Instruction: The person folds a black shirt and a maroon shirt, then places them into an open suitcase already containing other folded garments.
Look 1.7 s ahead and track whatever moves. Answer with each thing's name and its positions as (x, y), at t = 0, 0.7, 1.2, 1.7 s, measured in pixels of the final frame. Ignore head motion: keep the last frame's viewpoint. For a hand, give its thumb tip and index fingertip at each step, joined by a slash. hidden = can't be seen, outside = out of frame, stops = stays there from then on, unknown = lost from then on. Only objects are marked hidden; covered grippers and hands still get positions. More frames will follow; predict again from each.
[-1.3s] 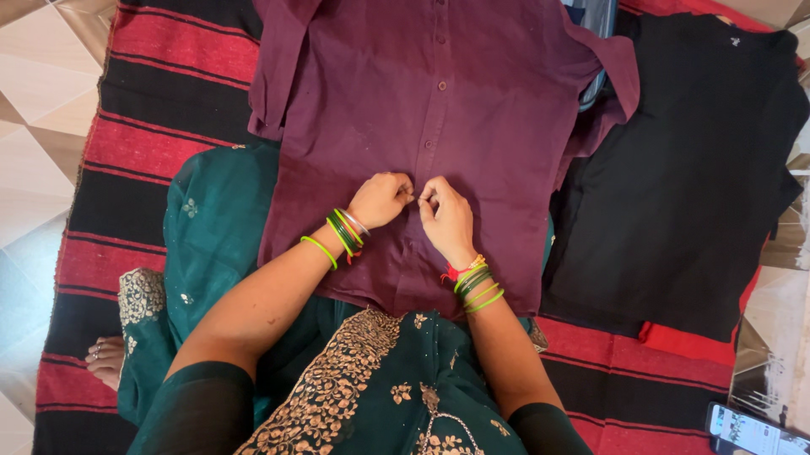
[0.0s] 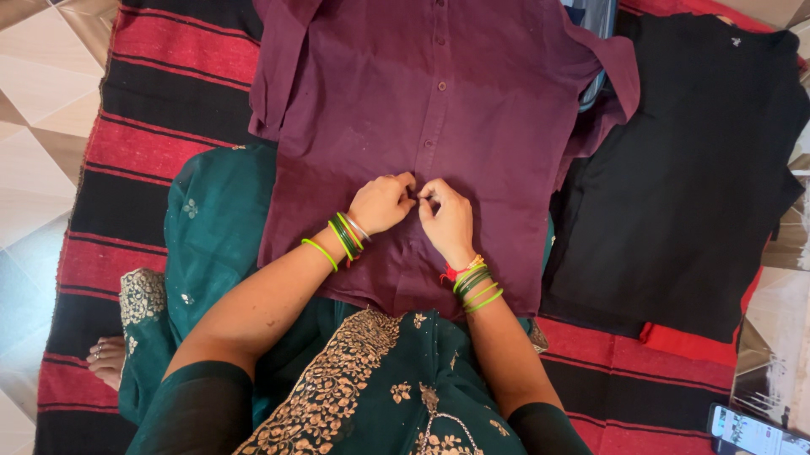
right hand: (423, 200)/(425, 194) (412, 154)/(416, 132) (425, 153)/(432, 144) (423, 153)/(429, 151)

